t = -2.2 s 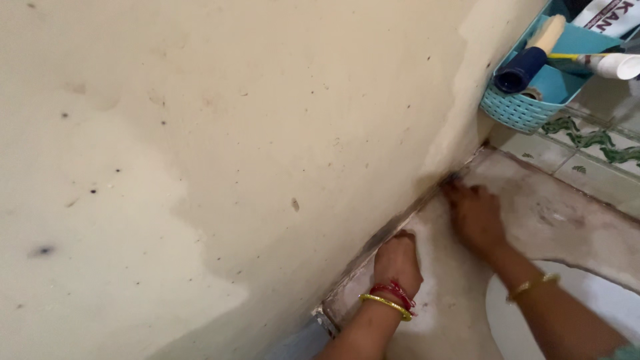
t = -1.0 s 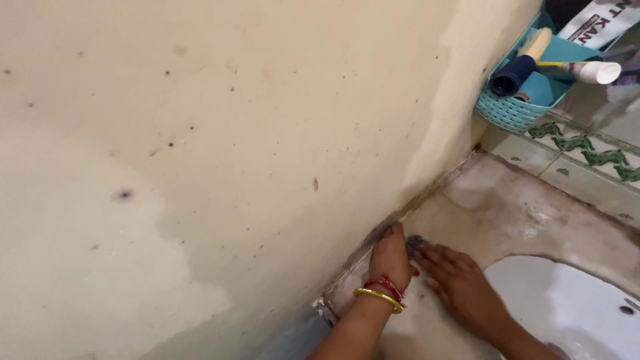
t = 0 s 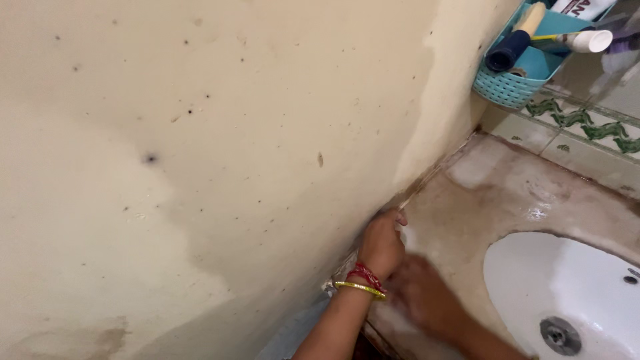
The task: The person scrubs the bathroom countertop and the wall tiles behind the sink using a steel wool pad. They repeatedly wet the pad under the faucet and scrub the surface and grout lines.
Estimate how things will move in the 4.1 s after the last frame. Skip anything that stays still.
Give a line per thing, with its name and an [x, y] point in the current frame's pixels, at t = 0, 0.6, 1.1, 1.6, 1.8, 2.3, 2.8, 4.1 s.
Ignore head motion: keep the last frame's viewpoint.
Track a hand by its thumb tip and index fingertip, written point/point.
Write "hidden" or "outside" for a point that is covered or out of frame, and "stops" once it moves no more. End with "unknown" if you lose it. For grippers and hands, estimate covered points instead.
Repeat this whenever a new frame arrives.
steel wool pad: [394, 280] [378, 289] [403, 249] [427, 213] [447, 202] [503, 201] [476, 210] [453, 224]
left hand: [396, 234]/[401, 225] [396, 241]/[399, 233] [394, 241]/[396, 235] [404, 244]/[405, 234] [415, 247]/[414, 234] [435, 267]/[429, 232] [430, 267]/[417, 222] [440, 281]/[417, 231]
right hand: [391, 293]/[387, 271] [402, 309]/[384, 298] [401, 253]/[395, 248] [448, 238]/[429, 218] [453, 228]/[441, 210] [500, 227]/[488, 207] [478, 228]/[473, 219] [465, 242]/[450, 231]

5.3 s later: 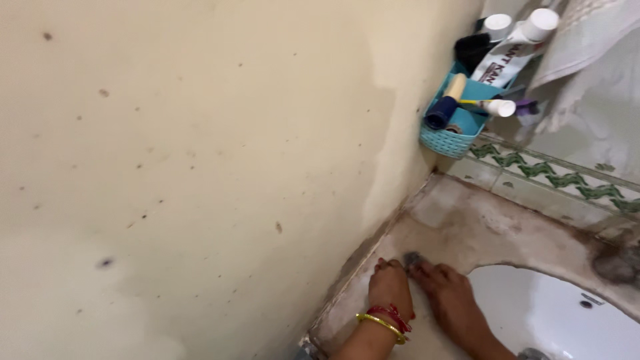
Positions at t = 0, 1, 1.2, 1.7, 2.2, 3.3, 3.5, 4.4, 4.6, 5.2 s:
steel wool pad: [413, 261] [515, 323] [526, 325] [586, 327] [608, 306] [554, 281] [561, 248] [479, 229] [513, 216] [523, 222]
left hand: [411, 316]/[388, 269] [477, 294]/[480, 286] [495, 296]/[486, 287] [601, 351]/[570, 314] [613, 320]/[598, 295] [555, 304]/[541, 272] [511, 292]/[493, 259] [453, 302]/[445, 260] [457, 303]/[447, 258] [452, 296]/[446, 258]
right hand: [440, 279]/[425, 261] [543, 316]/[508, 303] [558, 328]/[531, 320] [591, 333]/[583, 335] outside [566, 277]/[564, 270] [559, 250]/[578, 238] [492, 240]/[483, 229] [515, 231]/[508, 223] [516, 242]/[513, 237]

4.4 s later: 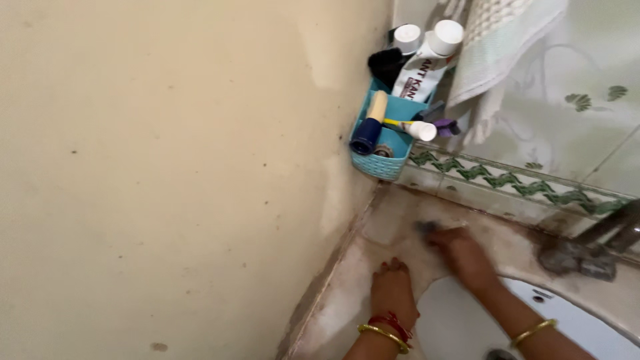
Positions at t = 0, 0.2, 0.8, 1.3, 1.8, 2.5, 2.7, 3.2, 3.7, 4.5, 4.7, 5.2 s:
steel wool pad: [428, 232] [458, 213] [468, 218] [440, 227] [441, 231] [404, 222] [452, 207] [469, 208] [381, 190] [401, 179] [384, 181] [356, 227]
left hand: [413, 314]/[400, 270] [417, 315]/[402, 268] [410, 308]/[401, 268] [411, 311]/[399, 273] [406, 307]/[398, 265] [408, 292]/[401, 262] [412, 310]/[400, 262] [416, 308]/[400, 259] [419, 313]/[401, 260] [410, 299]/[382, 246] [409, 301]/[381, 245] [406, 302]/[362, 234]
right hand: [441, 242]/[432, 231] [462, 229]/[454, 220] [464, 240]/[461, 234] [455, 245]/[446, 237] [452, 245]/[438, 233] [434, 236]/[421, 223] [455, 236]/[447, 224] [438, 214]/[456, 204] [383, 196]/[388, 183] [404, 196]/[400, 185] [381, 194]/[376, 183] [366, 242]/[357, 230]

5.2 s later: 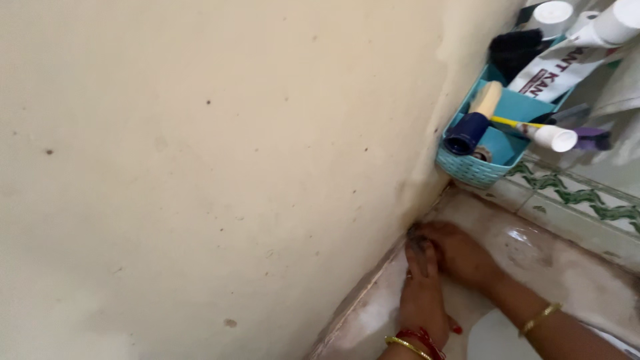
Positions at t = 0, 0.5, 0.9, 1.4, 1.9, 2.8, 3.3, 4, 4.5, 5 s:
steel wool pad: [415, 234] [421, 216] [433, 206] [422, 219] [461, 228] [558, 275] [457, 250] [481, 225] [444, 238] [389, 255]
left hand: [458, 332]/[422, 244] [454, 331]/[410, 247] [456, 330]/[410, 249] [455, 327]/[409, 246] [457, 332]/[415, 252] [462, 335]/[438, 272] [470, 340]/[440, 265] [467, 334]/[436, 261] [460, 305]/[431, 237] [401, 302]/[387, 257]
right hand: [423, 254]/[415, 237] [437, 243]/[429, 232] [449, 228]/[434, 209] [436, 239]/[425, 221] [481, 266]/[468, 247] [570, 315]/[556, 292] [479, 275]/[467, 260] [490, 263]/[476, 243] [480, 264]/[468, 246] [394, 291]/[388, 262]

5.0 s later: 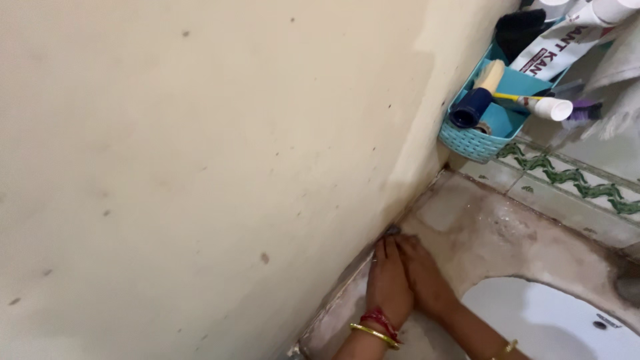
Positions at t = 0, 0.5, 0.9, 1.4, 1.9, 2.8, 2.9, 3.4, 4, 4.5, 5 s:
steel wool pad: [392, 232] [391, 232] [355, 279] [356, 321] [357, 349] outside outside outside outside outside outside
left hand: [403, 276]/[391, 234] [361, 296]/[367, 272] [336, 297]/[342, 285] [340, 317]/[345, 299] [344, 334]/[347, 319] outside outside outside outside outside outside
right hand: [396, 266]/[391, 239] [395, 260]/[390, 243] [383, 314]/[376, 303] [354, 350]/[341, 332] outside/[367, 354] outside outside outside outside outside outside

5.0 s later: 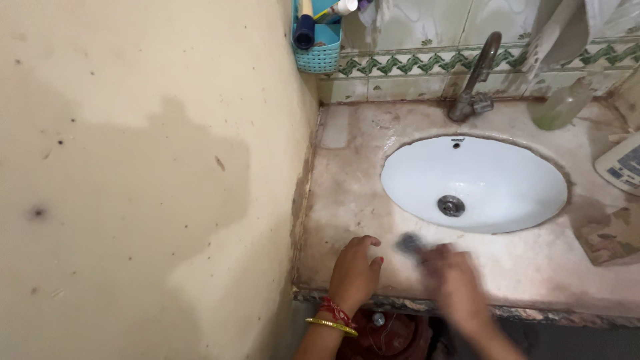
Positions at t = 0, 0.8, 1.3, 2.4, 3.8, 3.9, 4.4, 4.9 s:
steel wool pad: [410, 244] [344, 235] [327, 146] [280, 206] [295, 150] [305, 136] [315, 164] [318, 228]
left hand: [380, 258]/[376, 243] [348, 244]/[336, 230] [333, 260]/[301, 247] [319, 272]/[269, 272] [309, 274]/[270, 271] [306, 273]/[270, 271] [310, 265]/[273, 261] [308, 264]/[275, 257]
right hand: [429, 263]/[424, 248] [367, 243]/[352, 237] [340, 147]/[332, 143] [298, 194]/[280, 200] [313, 157]/[305, 156] [318, 145]/[311, 143] [336, 168]/[323, 167] [348, 225]/[329, 226]

